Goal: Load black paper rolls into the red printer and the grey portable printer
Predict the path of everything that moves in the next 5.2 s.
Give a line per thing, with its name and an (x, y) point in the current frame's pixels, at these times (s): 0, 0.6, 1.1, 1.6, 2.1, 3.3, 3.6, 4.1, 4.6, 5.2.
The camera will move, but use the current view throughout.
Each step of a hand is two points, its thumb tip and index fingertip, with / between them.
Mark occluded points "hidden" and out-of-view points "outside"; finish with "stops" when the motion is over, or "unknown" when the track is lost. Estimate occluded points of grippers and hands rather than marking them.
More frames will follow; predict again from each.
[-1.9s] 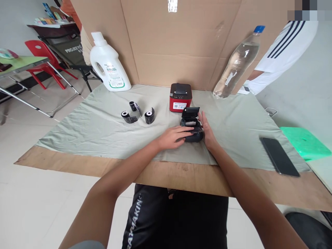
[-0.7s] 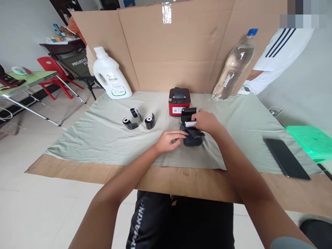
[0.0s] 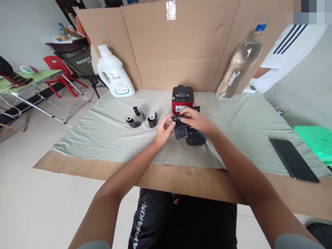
black paper roll: (177, 120) (177, 119) (179, 110) (157, 109) stops
black paper roll: (152, 121) (152, 121) (152, 121) (152, 121) (153, 121) (194, 121) (192, 123) (192, 123) (193, 126) hidden
left hand: (176, 122)/(175, 116) (176, 122)/(174, 115) (179, 125)/(176, 116) (187, 140)/(187, 138) (186, 142)/(188, 140) (184, 136)/(181, 137) (183, 136)/(183, 135) (184, 140)/(188, 138) (186, 145)/(194, 137) (183, 139)/(185, 142)
right hand: (181, 119)/(180, 116) (180, 119)/(180, 116) (179, 111)/(176, 106) (159, 110)/(155, 105) (153, 122)/(152, 122) (195, 124)/(193, 123) (194, 125)/(191, 122) (194, 125)/(191, 124) (199, 109)/(193, 109) (201, 127)/(198, 120)

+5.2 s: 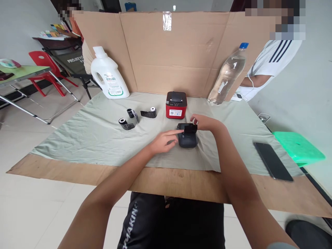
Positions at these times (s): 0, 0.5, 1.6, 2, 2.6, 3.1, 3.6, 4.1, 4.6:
left hand: (176, 141)/(178, 145) (178, 143)/(176, 146) (175, 137)/(177, 134) (175, 136)/(178, 133) (175, 139)/(183, 131) (177, 136)/(182, 128) (179, 132)/(179, 124) stops

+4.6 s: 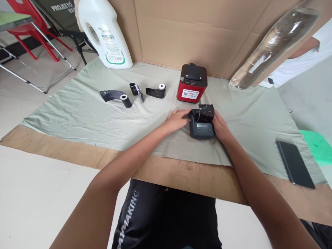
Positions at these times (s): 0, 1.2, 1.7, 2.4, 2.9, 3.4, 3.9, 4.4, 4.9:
left hand: (189, 119)/(193, 110) (197, 116)/(193, 108) (190, 113)/(192, 109) (197, 116)/(196, 111) (193, 117)/(196, 105) (192, 116)/(198, 107) (195, 113)/(198, 107) (196, 116)/(198, 109) (197, 117)/(198, 107)
right hand: (212, 113)/(203, 108) (206, 117)/(204, 110) (208, 114)/(204, 110) (206, 116)/(205, 111) (215, 118)/(209, 119) (205, 124)/(206, 121) (209, 121)/(210, 118) (216, 119)/(218, 117) (207, 117)/(205, 108)

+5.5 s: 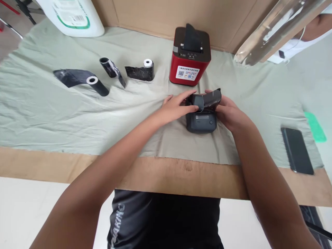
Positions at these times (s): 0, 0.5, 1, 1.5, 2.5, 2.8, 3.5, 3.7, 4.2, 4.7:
left hand: (195, 108)/(198, 92) (195, 108)/(201, 93) (196, 109)/(197, 93) (197, 109)/(198, 91) (187, 107)/(193, 91) (186, 110)/(194, 91) (186, 107)/(191, 92) (186, 107)/(190, 90) (198, 100)/(195, 92) (199, 104)/(195, 94)
right hand: (206, 105)/(202, 95) (207, 105)/(204, 91) (206, 105)/(204, 93) (208, 107)/(203, 96) (215, 101)/(213, 97) (220, 105)/(217, 101) (186, 126)/(225, 100) (186, 126)/(223, 99) (202, 120)/(211, 104) (207, 121)/(208, 108)

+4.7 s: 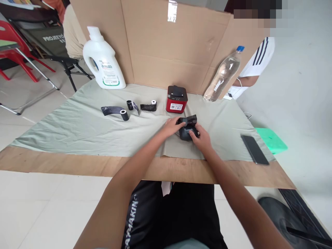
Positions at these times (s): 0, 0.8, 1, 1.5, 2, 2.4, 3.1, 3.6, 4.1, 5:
grey portable printer: (187, 130) (189, 128) (189, 128) (188, 127) (199, 101) (198, 102) (205, 101) stops
red printer with black lid: (176, 100) (176, 100) (176, 100) (176, 100) (176, 100) (176, 100) (183, 104) (185, 123) stops
left hand: (186, 121)/(183, 117) (180, 121)/(182, 116) (181, 122)/(182, 115) (184, 121)/(182, 115) (183, 120)/(183, 116) (176, 115)/(175, 109) (179, 112)/(173, 99) (178, 133)/(173, 118) (175, 134)/(180, 124) (172, 129)/(178, 125)
right hand: (191, 130)/(191, 123) (183, 135)/(196, 121) (183, 135)/(196, 121) (181, 135)/(195, 122) (194, 107)/(204, 103) (192, 105)/(208, 95) (180, 116)/(194, 101) (182, 135)/(196, 119) (183, 135)/(199, 114) (185, 134)/(194, 117)

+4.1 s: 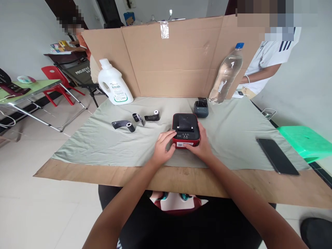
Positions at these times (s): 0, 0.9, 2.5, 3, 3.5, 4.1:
left hand: (174, 144)/(177, 133) (170, 139)/(177, 134) (186, 151)/(191, 145) (184, 154)/(189, 150) (169, 139)/(174, 138) (166, 132)/(170, 135)
right hand: (183, 144)/(197, 122) (185, 143)/(193, 125) (194, 119)/(192, 124) (186, 128)/(183, 129) (191, 125)/(186, 126) (185, 130)/(183, 130)

